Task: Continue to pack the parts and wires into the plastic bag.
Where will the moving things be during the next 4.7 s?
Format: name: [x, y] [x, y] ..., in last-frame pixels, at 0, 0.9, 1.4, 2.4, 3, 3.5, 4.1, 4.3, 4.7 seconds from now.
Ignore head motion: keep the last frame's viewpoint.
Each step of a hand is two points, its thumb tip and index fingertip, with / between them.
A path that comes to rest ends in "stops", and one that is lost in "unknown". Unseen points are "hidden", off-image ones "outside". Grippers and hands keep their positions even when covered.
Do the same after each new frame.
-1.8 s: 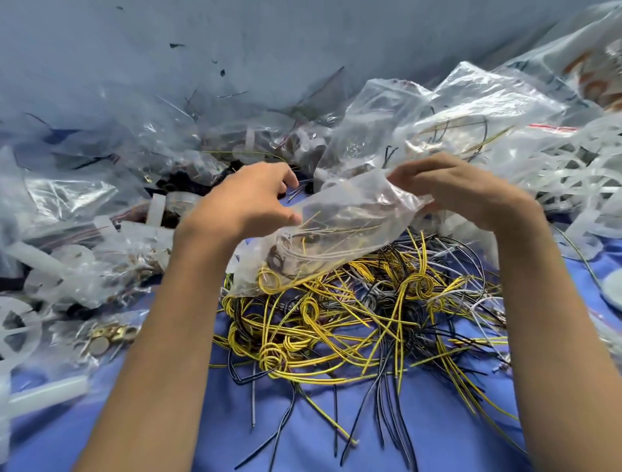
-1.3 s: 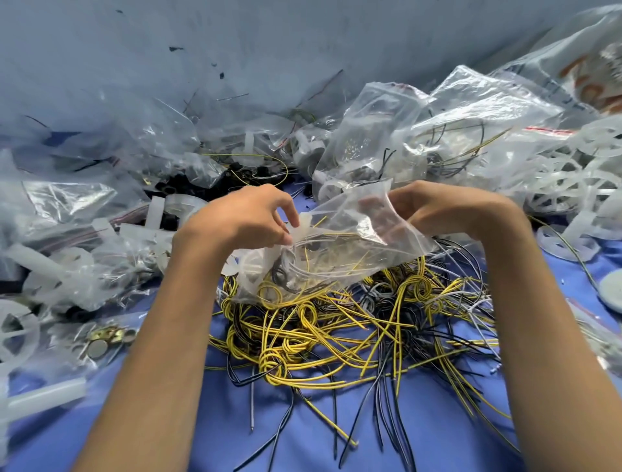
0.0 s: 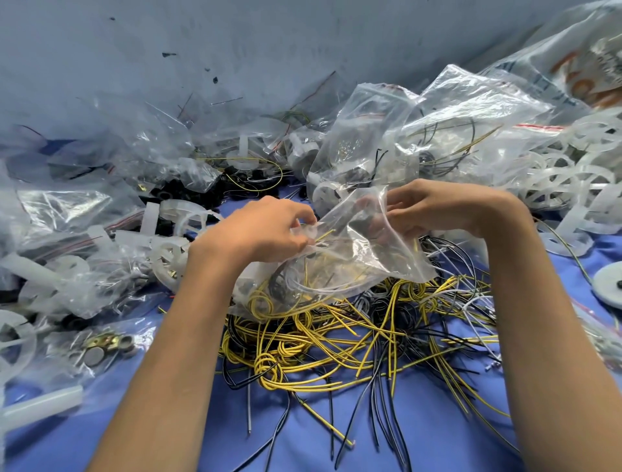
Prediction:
large clear plastic bag of parts: [330, 255] [298, 241] [304, 246] [312, 239] [316, 242] [309, 234] [324, 250] [320, 250] [313, 234]
small bunch of yellow, black and white wires: [306, 272] [293, 258] [299, 261] [304, 260] [303, 261] [301, 256] [292, 257] [289, 257] [282, 258]
small clear packet of metal hardware: [112, 277] [112, 277] [112, 277] hidden [117, 290] [137, 234] [336, 207] [341, 200] [311, 173]
left hand: [315, 237]/[319, 227] [266, 216]/[273, 214] [293, 215]/[292, 216] [179, 226]/[152, 217] [158, 287]/[140, 236] [193, 210]/[187, 163] [341, 180]/[337, 183] [344, 176]/[340, 191] [326, 138]/[310, 164]
right hand: [376, 225]/[368, 230] [370, 207]/[353, 192] [362, 238]/[365, 240] [381, 207]/[388, 232] [382, 208]/[391, 229] [352, 194]/[379, 213] [320, 227]/[329, 179] [325, 217]/[334, 196] [314, 182]/[303, 176]

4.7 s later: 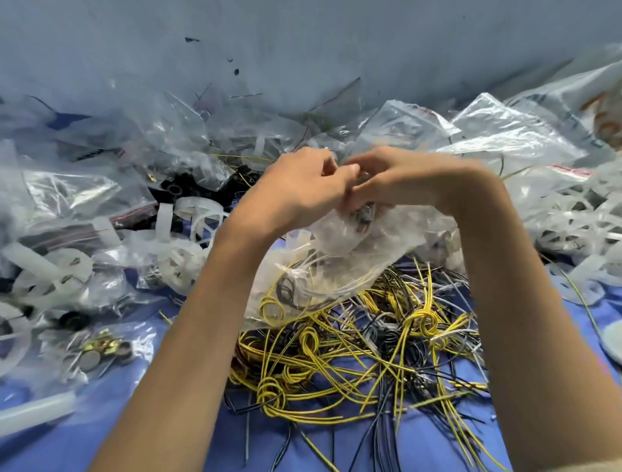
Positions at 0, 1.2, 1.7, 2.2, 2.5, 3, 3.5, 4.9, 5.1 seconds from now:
large clear plastic bag of parts: [330, 261] [328, 278] [334, 277] [330, 279] [328, 275] [326, 270] [330, 271] [331, 272] [336, 273]
small clear packet of metal hardware: [352, 222] [361, 267] [379, 230] [369, 242] [346, 225] [367, 248] [385, 250] [387, 243] [390, 241]
left hand: [356, 164]/[336, 189] [354, 218]/[362, 223] [367, 210]/[351, 236] [374, 231]/[357, 232] [336, 231]/[333, 216] [341, 219]/[348, 223] [340, 223]/[351, 225] [374, 237]/[327, 243] [396, 255]/[355, 245]
right hand: [338, 209]/[327, 200] [355, 240]/[356, 237] [373, 186]/[359, 223] [354, 191]/[355, 239] [309, 176]/[338, 218] [361, 213]/[360, 231] [358, 204]/[374, 211] [375, 203]/[370, 185] [377, 200]/[377, 179]

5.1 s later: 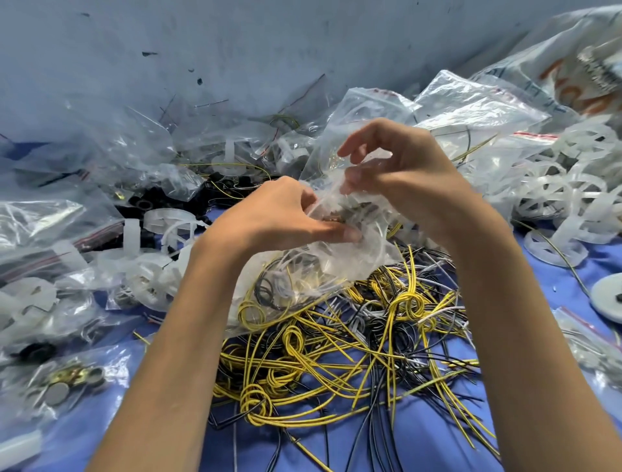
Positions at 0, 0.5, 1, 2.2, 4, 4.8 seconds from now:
large clear plastic bag of parts: [311, 263] [315, 248] [314, 248] [301, 259] [320, 256] [278, 218]
small bunch of yellow, black and white wires: [275, 287] [275, 287] [278, 283] [277, 283] [267, 295] [297, 271]
small clear packet of metal hardware: [352, 214] [346, 204] [353, 210] [315, 249] hidden hidden
left hand: [368, 234]/[330, 233] [351, 185]/[322, 216] [316, 198]/[325, 189] [338, 166]/[356, 147] [309, 282]/[337, 223] [280, 178]/[266, 194]
right hand: [343, 182]/[338, 158] [329, 199]/[339, 213] [347, 219]/[362, 216] [339, 228]/[314, 231] [326, 185]/[306, 211] [341, 146]/[329, 176]

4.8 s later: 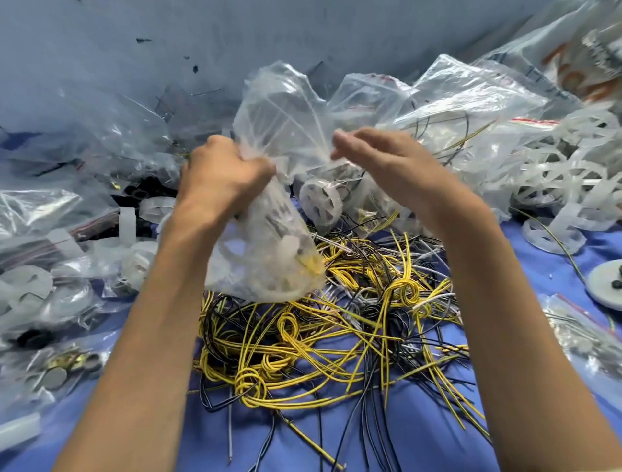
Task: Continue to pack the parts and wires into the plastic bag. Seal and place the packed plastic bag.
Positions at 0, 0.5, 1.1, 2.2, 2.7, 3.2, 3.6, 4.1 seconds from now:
large clear plastic bag of parts: [272, 204] [340, 267] [347, 266] [336, 298] stops
small bunch of yellow, black and white wires: [292, 258] [340, 311] [347, 315] [346, 337] [348, 332] stops
small clear packet of metal hardware: hidden [331, 243] [342, 257] [323, 274] [324, 270] stops
left hand: [274, 163]/[260, 181] [324, 157]/[311, 203] [345, 250]/[318, 249] [264, 168]/[256, 199] [264, 185]/[261, 213] [258, 193]/[254, 210] [247, 196]/[249, 211] [268, 197]/[267, 207]
right hand: [335, 129]/[324, 161] [343, 150]/[352, 178] [369, 142]/[375, 151] [355, 162]/[368, 183] [371, 166]/[370, 186] [370, 167]/[375, 189] [372, 172]/[371, 186] [368, 179]/[367, 191]

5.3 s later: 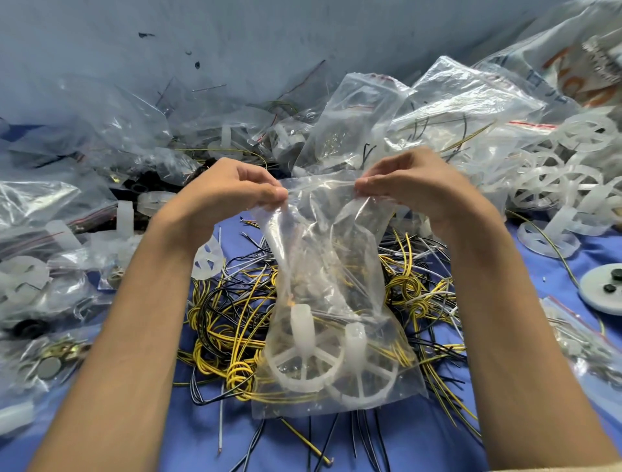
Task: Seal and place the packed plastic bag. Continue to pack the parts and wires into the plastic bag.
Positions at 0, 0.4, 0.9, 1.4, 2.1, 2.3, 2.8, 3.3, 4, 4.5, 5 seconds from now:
large clear plastic bag of parts: [332, 297] [331, 300] [331, 303] [335, 300] [335, 231] [397, 148] [397, 120] [409, 157] [407, 140] stops
small clear packet of metal hardware: [321, 274] [322, 277] [324, 280] [329, 285] hidden hidden hidden hidden hidden hidden hidden
clear zip bag with red strip: [39, 206] [39, 206] [39, 206] [39, 206] [39, 206] [39, 206] [39, 206] [39, 206] [39, 206] [39, 206] [34, 190]
left hand: [288, 195]/[288, 201] [307, 193]/[304, 197] [321, 189]/[319, 191] [326, 183]/[330, 186] [290, 146]/[272, 142] [285, 139]/[269, 135] [307, 166]/[296, 157] [349, 206]/[344, 203] [320, 231]/[321, 231] [191, 167]/[203, 168] [110, 211]/[86, 216]
right hand: [350, 184]/[353, 189] [339, 186]/[343, 190] [331, 187]/[336, 189] [339, 181]/[333, 186] [333, 217]/[331, 210] [412, 149]/[430, 147] [410, 124]/[418, 128] [403, 183]/[405, 188] [381, 168]/[417, 180] [244, 233]/[282, 240] [245, 216]/[272, 233]

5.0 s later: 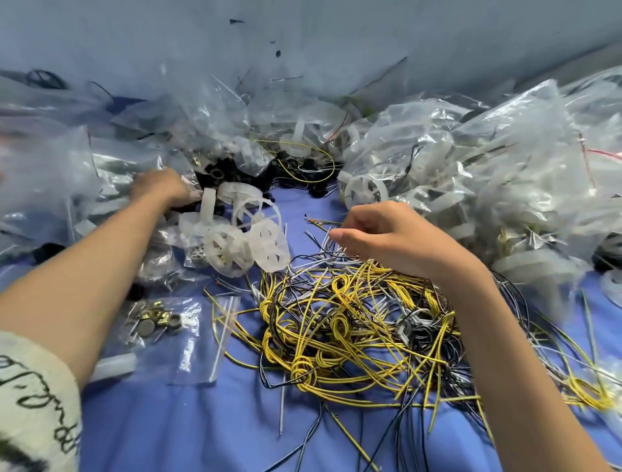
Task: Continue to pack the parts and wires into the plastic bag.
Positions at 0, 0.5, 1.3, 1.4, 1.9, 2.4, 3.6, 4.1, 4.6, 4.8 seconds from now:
clear zip bag with red strip: [136, 167] [207, 151] [318, 251] [325, 253] [316, 258] [291, 284] [260, 279] [293, 264] [281, 250] [295, 244]
white plastic spoked wheel: [268, 245] [268, 245] [268, 245] [268, 245] [268, 245] hidden [302, 237] [374, 197] [349, 245] [342, 256]
left hand: [193, 194]/[173, 195] [207, 124]/[201, 125] [360, 177]/[334, 206] [357, 178]/[331, 205] [332, 180]/[305, 209] [328, 214]/[302, 224] [291, 247]/[298, 246] [327, 223]/[336, 216] [321, 186]/[336, 193] [328, 177]/[345, 188]
right hand: [327, 230]/[347, 249] [362, 211]/[370, 230] [381, 169]/[356, 217] [375, 173]/[362, 218] [354, 229]/[364, 243] [331, 264]/[324, 255] [285, 247]/[311, 201] [371, 235]/[357, 184] [361, 275]/[333, 223] [344, 282]/[324, 222]

